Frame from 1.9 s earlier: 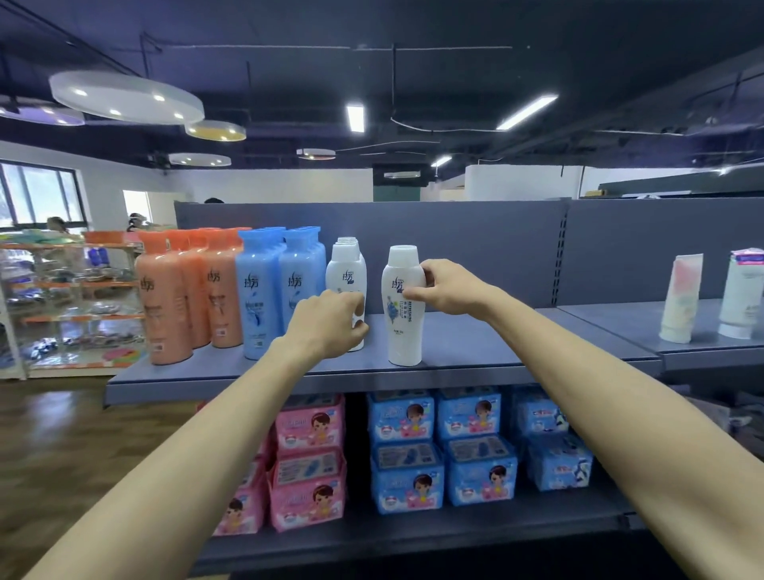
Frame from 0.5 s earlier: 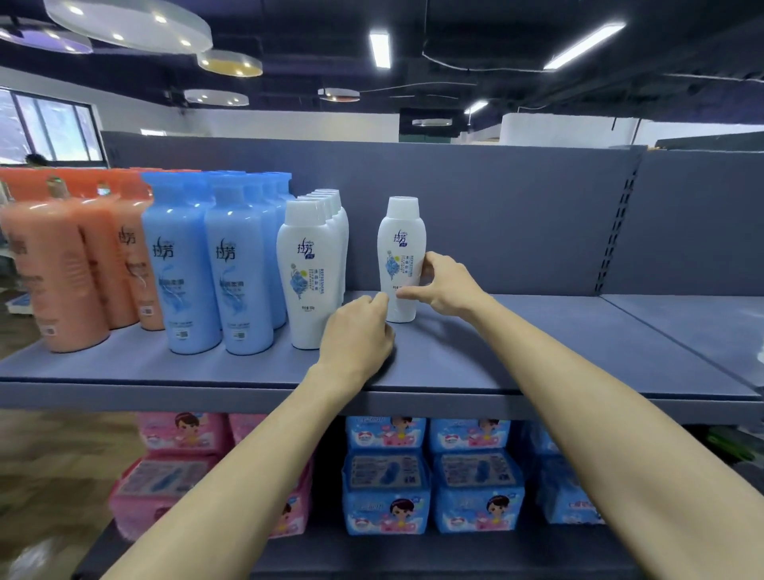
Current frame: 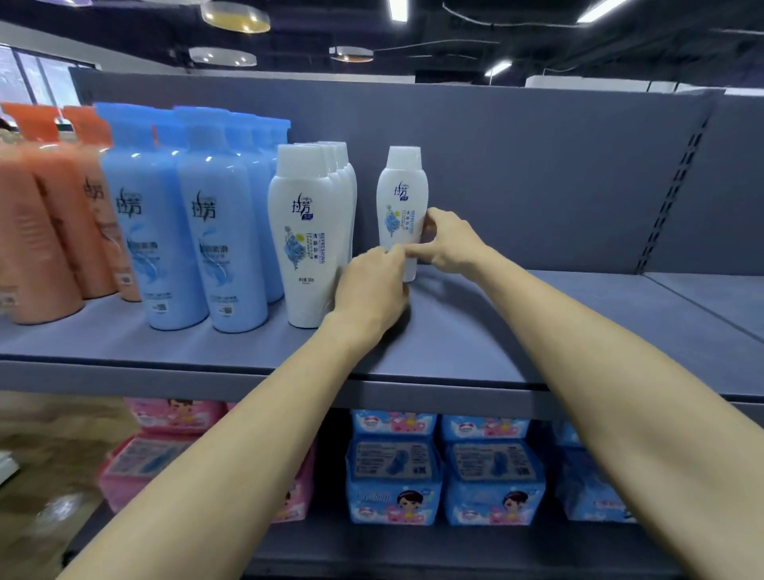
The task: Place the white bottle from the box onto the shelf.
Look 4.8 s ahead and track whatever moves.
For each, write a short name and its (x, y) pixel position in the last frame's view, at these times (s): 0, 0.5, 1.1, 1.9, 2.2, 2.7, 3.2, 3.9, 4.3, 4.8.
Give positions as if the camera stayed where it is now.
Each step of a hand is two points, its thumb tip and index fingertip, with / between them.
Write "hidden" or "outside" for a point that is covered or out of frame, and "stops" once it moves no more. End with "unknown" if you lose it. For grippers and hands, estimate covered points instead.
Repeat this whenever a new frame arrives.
white shampoo bottle: (401, 213) (397, 206) (395, 206) (381, 191) stops
left hand: (392, 271)/(395, 257) (387, 269)/(389, 252) (385, 267)/(386, 255) (408, 283)/(400, 277) (407, 313)/(398, 303) (345, 494)/(338, 481) outside outside outside outside
right hand: (397, 251)/(413, 232) (394, 241)/(406, 229) (391, 244)/(414, 241) (440, 274)/(466, 248) (442, 311)/(468, 269) (407, 471)/(428, 443) outside outside outside outside

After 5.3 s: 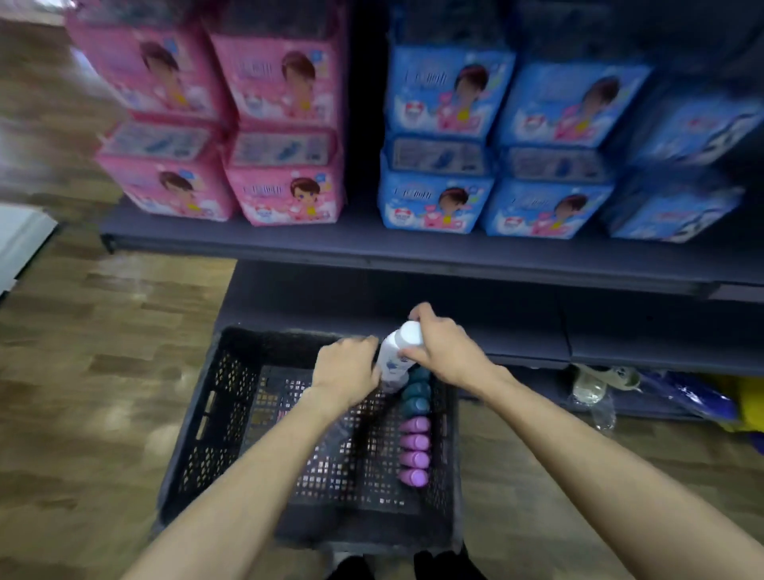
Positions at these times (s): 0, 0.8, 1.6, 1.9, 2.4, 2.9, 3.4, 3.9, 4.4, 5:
white shampoo bottle: (396, 353) (536, 78) outside outside outside outside outside outside outside outside
left hand: (379, 360)/(371, 350) (451, 25)/outside unknown
right hand: (399, 349)/(414, 326) outside unknown

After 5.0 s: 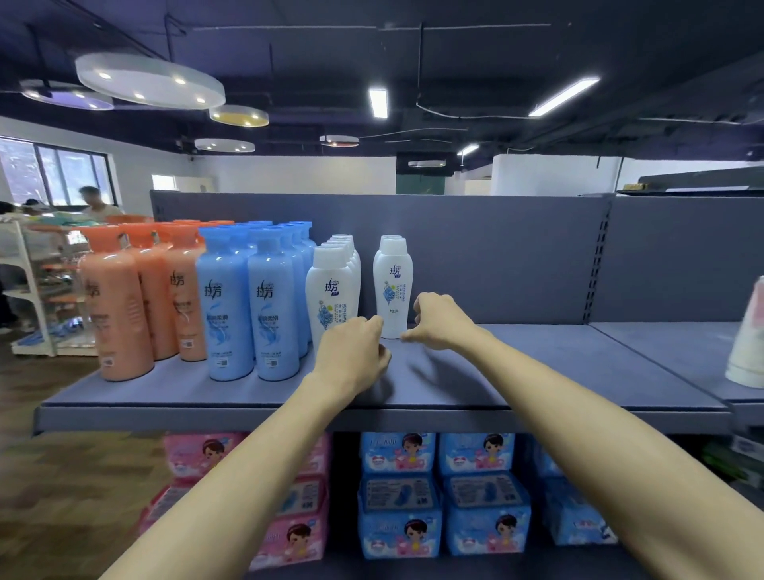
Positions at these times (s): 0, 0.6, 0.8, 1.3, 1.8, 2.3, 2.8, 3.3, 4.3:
white shampoo bottle: hidden hidden hidden outside outside outside outside outside (393, 488)
left hand: (380, 340)/(369, 338) (371, 401)/(357, 393) (366, 484)/(351, 471) outside outside outside outside outside (369, 494)/(358, 484)
right hand: (401, 339)/(416, 323) (397, 390)/(409, 359) (392, 480)/(404, 442) outside outside outside outside outside (387, 464)/(406, 439)

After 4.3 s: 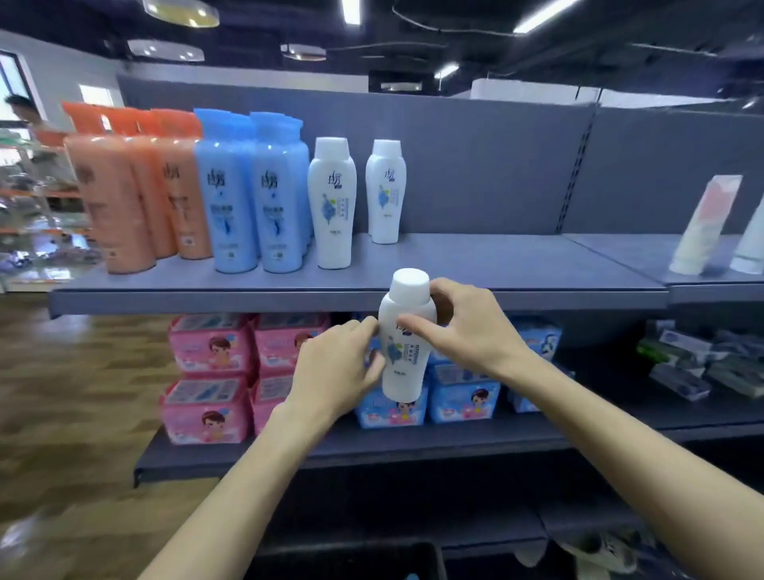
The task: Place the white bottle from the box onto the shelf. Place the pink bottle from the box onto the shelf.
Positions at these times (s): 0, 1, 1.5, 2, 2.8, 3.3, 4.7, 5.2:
white shampoo bottle: (406, 336) (409, 212) (405, 212) (389, 199) (388, 194) stops
left hand: (380, 350)/(371, 343) (388, 211)/(380, 208) (381, 232)/(373, 224) (381, 224)/(372, 218) (383, 225)/(374, 218) (390, 224)/(380, 218) outside outside
right hand: (400, 318)/(413, 303) (411, 175)/(416, 179) (401, 267)/(406, 242) (387, 248)/(399, 228) (383, 245)/(400, 235) (400, 232)/(421, 217) outside outside

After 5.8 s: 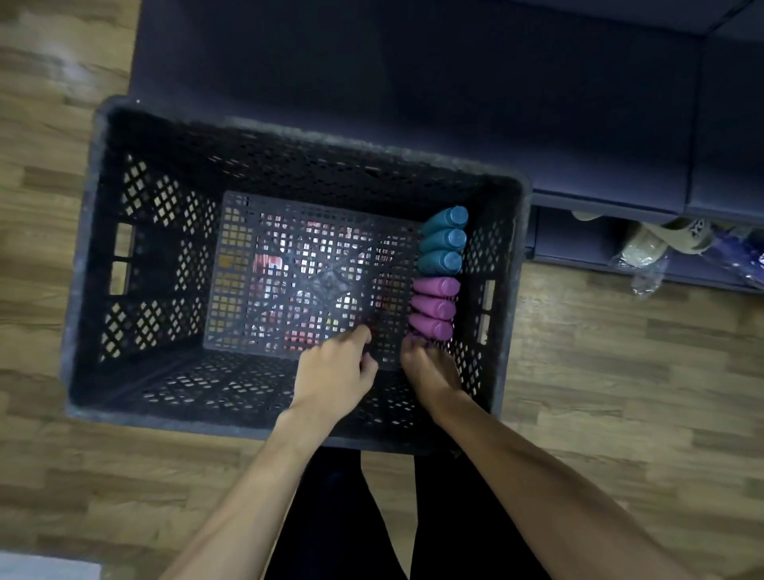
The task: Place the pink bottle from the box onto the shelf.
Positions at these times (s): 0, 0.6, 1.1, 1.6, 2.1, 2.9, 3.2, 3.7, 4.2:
pink shampoo bottle: (418, 342) (381, 326) (456, 217) hidden hidden hidden hidden hidden hidden
left hand: (371, 349)/(368, 338) (343, 333)/(346, 323) (398, 213)/(396, 190) unknown
right hand: (405, 374)/(411, 362) (381, 339)/(382, 320) (452, 238)/(487, 167) unknown

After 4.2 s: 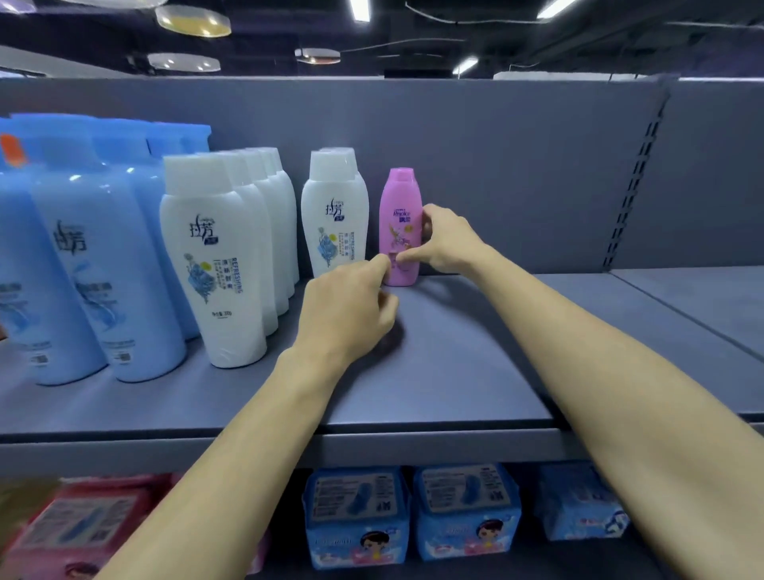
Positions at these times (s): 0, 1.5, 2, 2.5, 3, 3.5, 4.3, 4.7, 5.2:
left hand: (383, 293)/(380, 281) (375, 282)/(368, 270) (311, 420)/(306, 385) outside outside outside outside outside outside
right hand: (396, 262)/(413, 231) (399, 265)/(426, 233) (379, 376)/(402, 333) outside outside outside outside outside outside

